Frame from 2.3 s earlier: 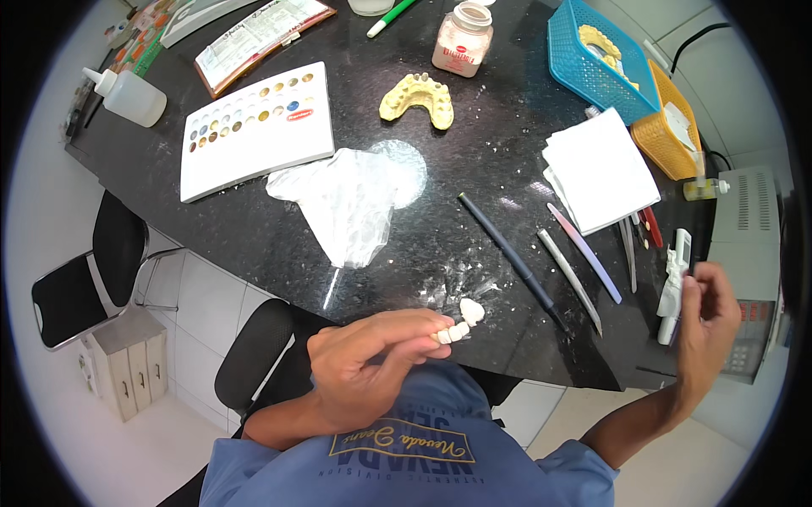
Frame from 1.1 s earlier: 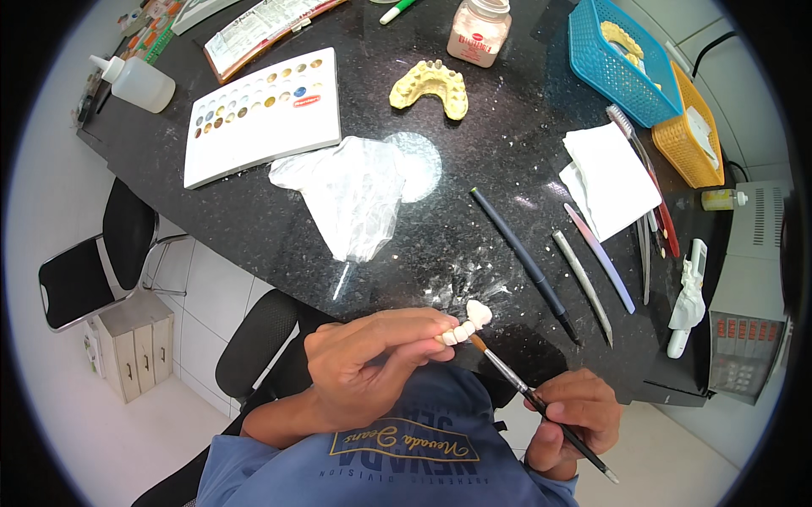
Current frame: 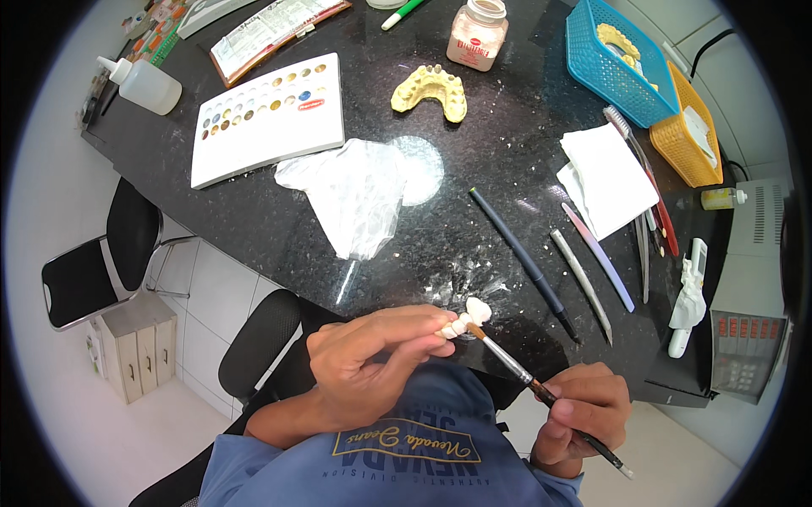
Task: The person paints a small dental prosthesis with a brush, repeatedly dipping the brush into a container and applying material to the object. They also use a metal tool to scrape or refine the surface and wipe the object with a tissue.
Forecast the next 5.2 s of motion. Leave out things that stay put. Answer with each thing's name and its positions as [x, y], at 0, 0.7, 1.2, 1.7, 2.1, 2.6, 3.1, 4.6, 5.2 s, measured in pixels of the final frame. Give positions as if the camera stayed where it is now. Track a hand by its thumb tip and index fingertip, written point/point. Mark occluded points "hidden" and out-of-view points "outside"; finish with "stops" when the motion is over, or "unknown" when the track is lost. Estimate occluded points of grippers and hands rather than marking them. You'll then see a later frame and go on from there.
right hand: [526, 412]/[550, 407] [527, 427]/[553, 418] [526, 434]/[551, 417] [529, 409]/[550, 393] [525, 410]/[548, 392] [527, 412]/[550, 389] [526, 408]/[550, 386] [532, 414]/[558, 402] [540, 416]/[563, 404]

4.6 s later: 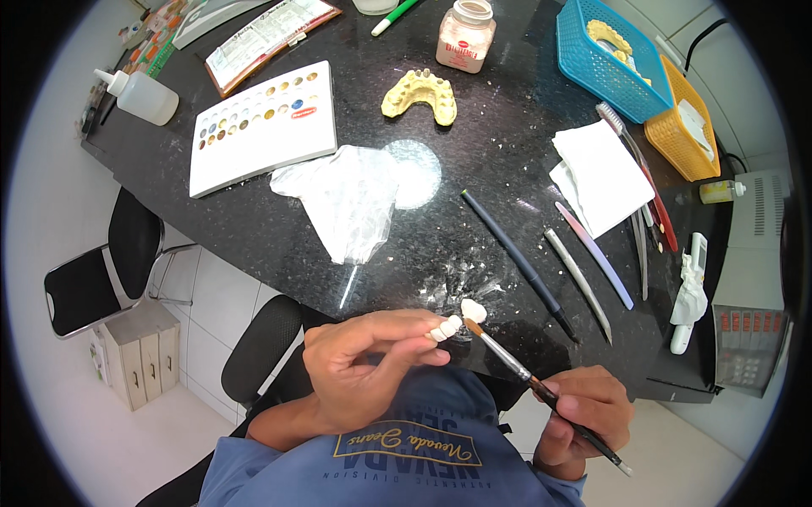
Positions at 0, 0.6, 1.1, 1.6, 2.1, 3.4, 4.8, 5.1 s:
small white dental bridge: [445, 328] [450, 329] [450, 329] [446, 329] [445, 327] [447, 325] [424, 337] [428, 335]
black brush with silver ferrule and brown bristles: [548, 395] [552, 402] [550, 399] [546, 387] [545, 385] [540, 394] [552, 366] [592, 353]
right hand: [531, 414]/[556, 402] [539, 416]/[561, 404] [537, 418]/[557, 400] [538, 403]/[556, 387] [534, 403]/[554, 383] [527, 410]/[544, 394] [567, 372]/[559, 352] [619, 372]/[605, 345]

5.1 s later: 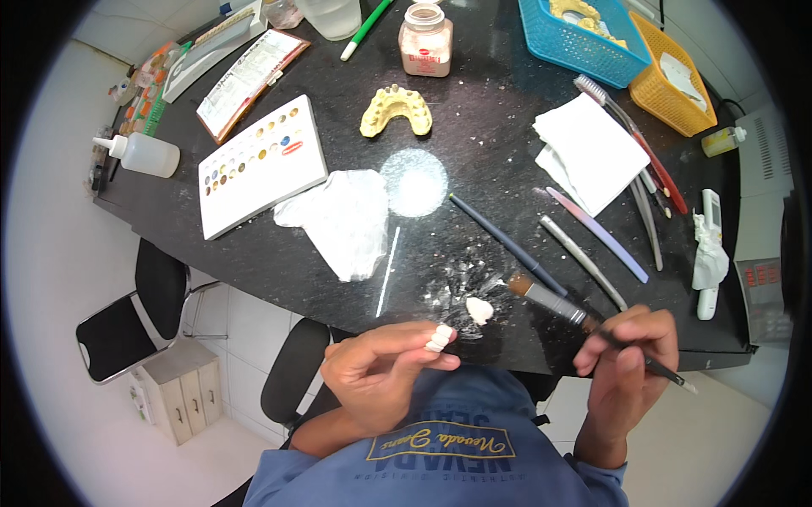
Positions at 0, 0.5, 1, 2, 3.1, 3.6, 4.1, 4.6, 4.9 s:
small white dental bridge: [439, 337] [445, 332] [454, 338] [429, 354] [446, 341] [440, 342] [438, 344] stops
black brush with silver ferrule and brown bristles: [604, 333] [594, 226] hidden hidden [580, 234] stops
dark blue fine-tipped brush: [515, 250] [515, 250] [554, 237] hidden [583, 365] [572, 364] [570, 363] [653, 275] [651, 277]
left hand: [427, 342]/[434, 331] [428, 338]/[432, 327] [438, 346]/[438, 336] [416, 358]/[413, 343] [427, 349]/[431, 341] [426, 347]/[425, 342] stops
right hand: [632, 350]/[618, 323] [604, 282]/[605, 239] [588, 286]/[585, 242] outside [556, 353]/[570, 333] [544, 359]/[557, 339] [543, 361]/[561, 344] [629, 256]/[637, 239] [633, 259]/[638, 238]

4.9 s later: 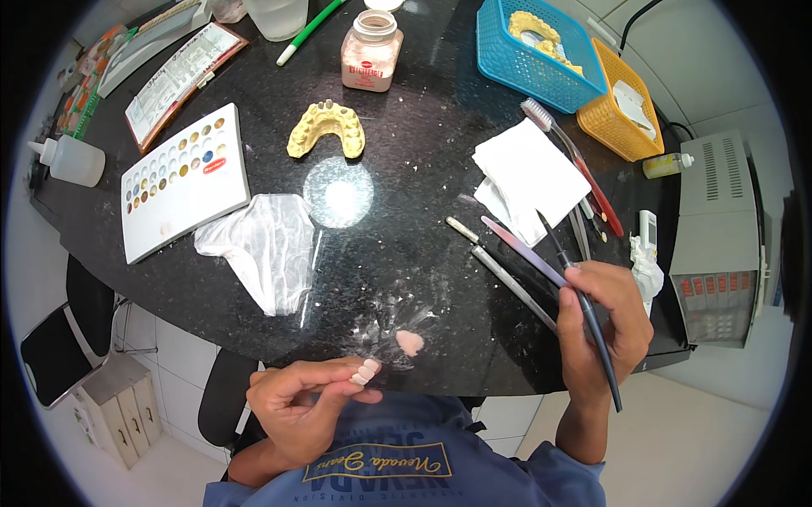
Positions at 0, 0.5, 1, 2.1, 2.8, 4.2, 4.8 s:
dark blue fine-tipped brush: [586, 308] [535, 389] [508, 394] [465, 415] [467, 413] [472, 412] [535, 359]
right hand: [567, 287]/[574, 269] [502, 379]/[515, 362] [473, 387]/[484, 368] [439, 425]/[458, 406] [443, 423]/[459, 404] [450, 421]/[469, 399] [548, 382]/[542, 348]

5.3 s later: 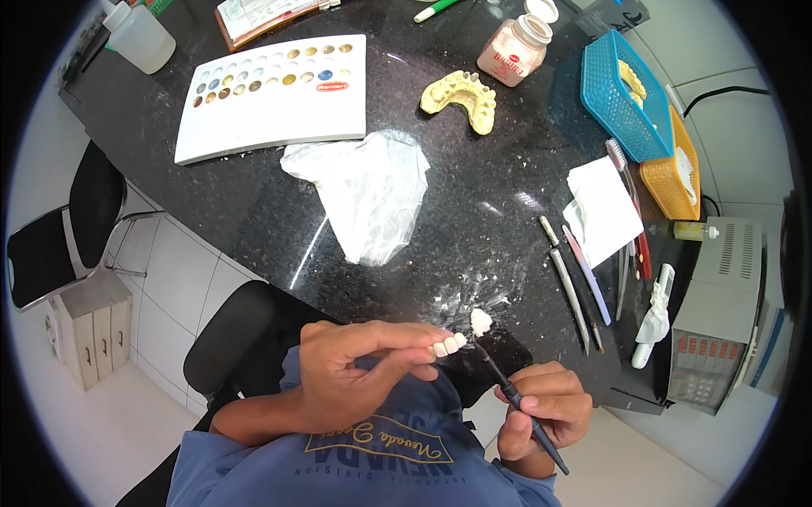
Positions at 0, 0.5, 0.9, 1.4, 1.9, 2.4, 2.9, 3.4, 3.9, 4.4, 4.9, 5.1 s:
dark blue fine-tipped brush: [520, 404] [514, 408] [524, 403] [521, 405] [519, 407] [518, 408] [516, 409] [520, 406] [517, 408] [521, 406] [527, 402] [578, 368]
right hand: [502, 407]/[528, 398] [492, 411]/[520, 403] [502, 409]/[531, 397] [499, 408]/[525, 396] [498, 410]/[525, 398] [495, 410]/[523, 400] [493, 412]/[521, 402] [498, 410]/[525, 398] [494, 413]/[524, 401] [497, 410]/[526, 397] [513, 419]/[539, 403] [574, 405]/[586, 372]

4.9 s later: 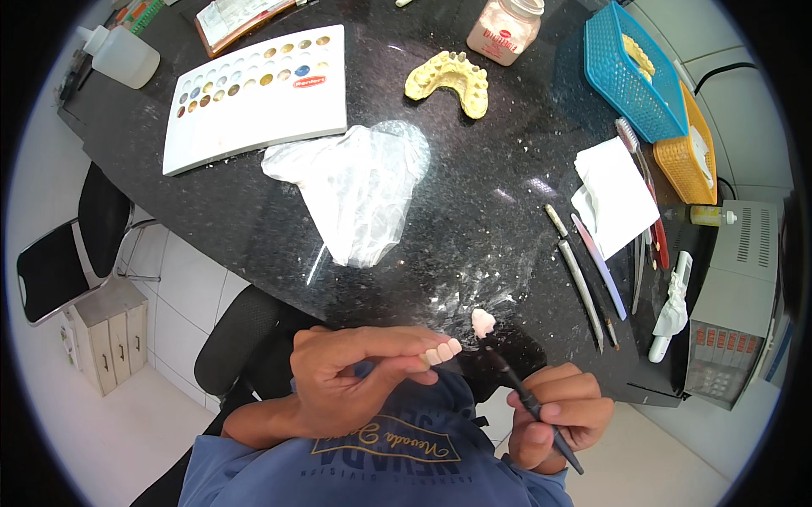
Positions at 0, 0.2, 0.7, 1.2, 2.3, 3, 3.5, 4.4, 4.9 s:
small white dental bridge: [443, 352] [442, 347] [453, 343] [462, 363] [437, 341] [441, 343] [442, 344] [432, 345] [390, 339]
dark blue fine-tipped brush: [532, 407] [586, 371] hidden hidden [529, 411] [521, 405] [522, 406] [542, 403] [496, 415]
left hand: [419, 355]/[425, 345] [417, 352]/[423, 344] [428, 347]/[437, 339] [437, 364]/[443, 353] [416, 347]/[417, 341] [422, 354]/[426, 340] [421, 355]/[425, 341] [418, 356]/[422, 339] [398, 354]/[381, 346]
right hand: [517, 424]/[545, 408] [580, 413]/[595, 375] unknown

